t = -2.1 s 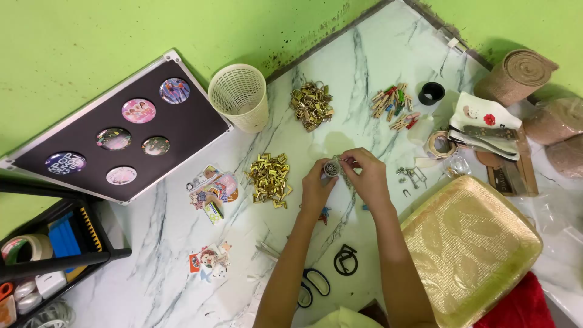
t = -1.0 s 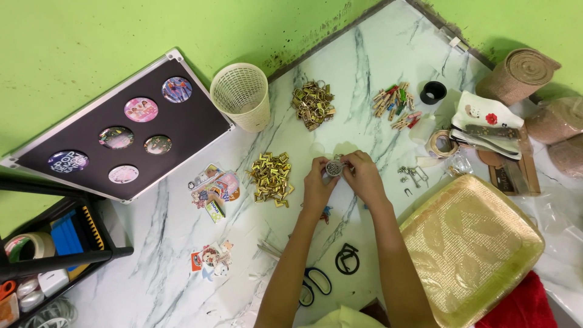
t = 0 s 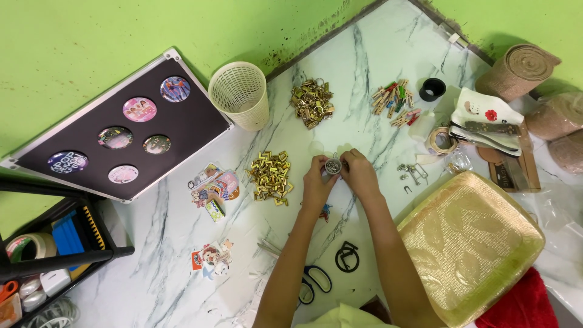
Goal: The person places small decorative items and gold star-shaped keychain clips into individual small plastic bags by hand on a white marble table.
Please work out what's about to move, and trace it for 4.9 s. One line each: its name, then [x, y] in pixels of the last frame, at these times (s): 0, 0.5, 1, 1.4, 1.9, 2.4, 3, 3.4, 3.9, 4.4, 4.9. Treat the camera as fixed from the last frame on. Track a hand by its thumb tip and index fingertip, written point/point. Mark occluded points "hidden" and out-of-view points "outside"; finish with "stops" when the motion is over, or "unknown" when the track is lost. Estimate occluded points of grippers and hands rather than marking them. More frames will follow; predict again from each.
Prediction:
right hand: [342, 166]/[343, 160] [344, 156]/[342, 148] [340, 165]/[334, 157] [343, 172]/[332, 156] [347, 175]/[346, 169] [345, 162]/[347, 156] [350, 168]/[329, 151] [343, 164]/[334, 155] [339, 164]/[334, 156] [349, 171]/[341, 161] [348, 170]/[349, 166]

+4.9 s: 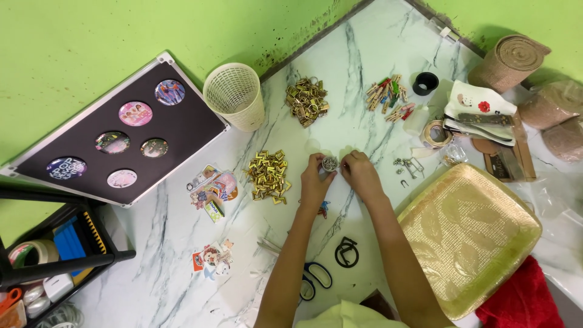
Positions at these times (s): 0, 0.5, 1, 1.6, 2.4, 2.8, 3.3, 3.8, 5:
left hand: [336, 172]/[324, 157] [336, 172]/[323, 157] [335, 173]/[323, 157] [336, 173]/[323, 157] [335, 172]/[323, 157] [334, 173]/[322, 157] [335, 172]/[322, 157] [334, 172]/[322, 157] [316, 147]/[308, 136]
right hand: [344, 167]/[345, 163] [339, 154]/[340, 149] [337, 170]/[329, 154] [335, 154]/[336, 148] [342, 173]/[339, 163] [342, 165]/[343, 161] [333, 157]/[332, 152] [337, 169]/[326, 161] [344, 153]/[340, 140]

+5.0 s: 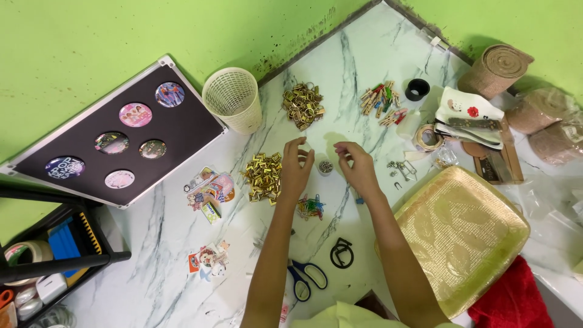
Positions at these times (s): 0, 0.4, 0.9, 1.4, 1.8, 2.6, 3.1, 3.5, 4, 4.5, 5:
small clear cup of metal pins: [325, 166] [321, 168] [322, 169] [331, 165] [338, 162] [359, 142] stops
small clear plastic bag: hidden hidden hidden hidden hidden hidden hidden [579, 229] [572, 226] [569, 224] [450, 197]
left hand: [313, 151]/[305, 140] [323, 171]/[319, 158] [321, 177]/[319, 161] [322, 176]/[320, 161] [342, 168]/[338, 153] [381, 161]/[374, 146] [492, 210]/[495, 204] [573, 229]/outside [570, 214]/outside [566, 212]/[569, 208] [441, 183]/[439, 182]
right hand: [341, 156]/[336, 145] [328, 174]/[323, 163] [328, 175]/[324, 165] [327, 176]/[325, 165] [346, 173]/[343, 154] [394, 175]/[396, 158] [501, 222]/[515, 204] [551, 245]/outside [556, 250]/[582, 243] outside [470, 206]/[466, 204]

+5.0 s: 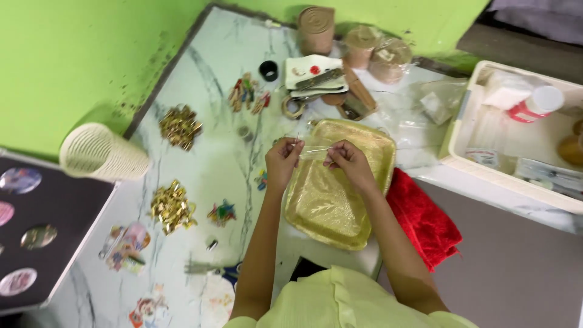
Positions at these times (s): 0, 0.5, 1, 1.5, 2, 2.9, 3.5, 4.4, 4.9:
small clear plastic bag: [314, 151] [269, 187] [244, 206] [229, 216] [223, 203] [245, 186] [243, 167] [245, 163] [248, 163]
left hand: [301, 144]/[301, 143] [255, 198]/[255, 193] [233, 213]/[234, 213] [230, 217]/[231, 213] [233, 206]/[230, 208] [252, 193]/[243, 169] [256, 176]/[246, 155] [253, 170]/[244, 150] [258, 169]/[246, 149]
right hand: [331, 151]/[329, 151] [283, 191]/[283, 181] [254, 202]/[260, 195] [232, 219]/[230, 211] [232, 209]/[231, 201] [253, 178]/[252, 178] [262, 152]/[261, 150] [252, 162]/[249, 154] [252, 156]/[250, 149]

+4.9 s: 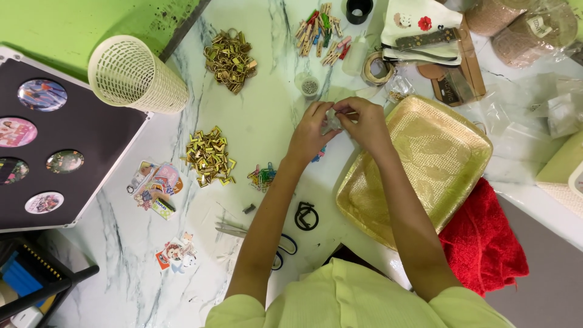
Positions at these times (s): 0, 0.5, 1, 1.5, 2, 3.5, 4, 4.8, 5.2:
bunch of silver metal clips: hidden hidden hidden hidden [358, 112] [334, 125] [361, 112] [337, 123] [329, 128]
right hand: [338, 115]/[337, 106] [350, 137]/[335, 115] [339, 126]/[335, 116] [339, 123]/[336, 110] [338, 141]/[339, 129] [335, 128]/[336, 119] [362, 124]/[360, 107] [345, 123]/[346, 115] [344, 124]/[347, 113]

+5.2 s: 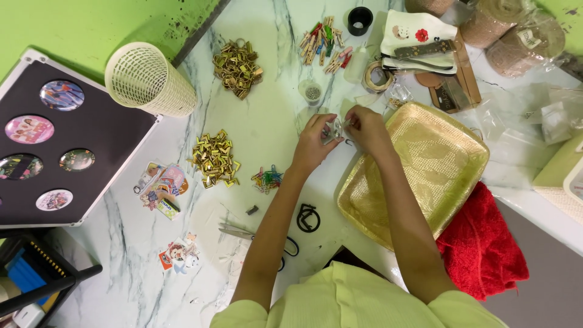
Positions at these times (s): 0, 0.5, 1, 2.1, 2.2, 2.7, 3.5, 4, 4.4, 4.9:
small clear plastic bag: [332, 130] [331, 130] [329, 127] [329, 127] [329, 128] [330, 130] [327, 128] [331, 127] [340, 121] [361, 125]
gold rectangular tray: [414, 177] [414, 177] [414, 177] [414, 177] [414, 177] [414, 177] [414, 177] [417, 179] [432, 187] [429, 189]
red cloth: [482, 245] [482, 245] [482, 245] [482, 245] [482, 245] [482, 245] [482, 245] [482, 245] [491, 247] [495, 247]
bunch of silver metal clips: [332, 131] [331, 131] [328, 128] [328, 128] [328, 129] [329, 131] [326, 129] [329, 129] [338, 124] [358, 127]
left hand: [342, 141]/[336, 116] [341, 139]/[338, 115] [340, 136]/[332, 111] [340, 138]/[333, 113] [339, 138]/[333, 114] [339, 139]/[334, 115] [339, 137]/[332, 113] [343, 137]/[337, 111] [351, 132]/[345, 106] [370, 137]/[367, 110]
right hand: [346, 128]/[349, 118] [337, 129]/[341, 120] [342, 130]/[338, 119] [345, 141]/[342, 129] [346, 146]/[340, 132] [347, 141]/[349, 136] [360, 139]/[356, 139] [366, 139]/[367, 138] [370, 159]/[376, 151] [368, 151]/[372, 149]

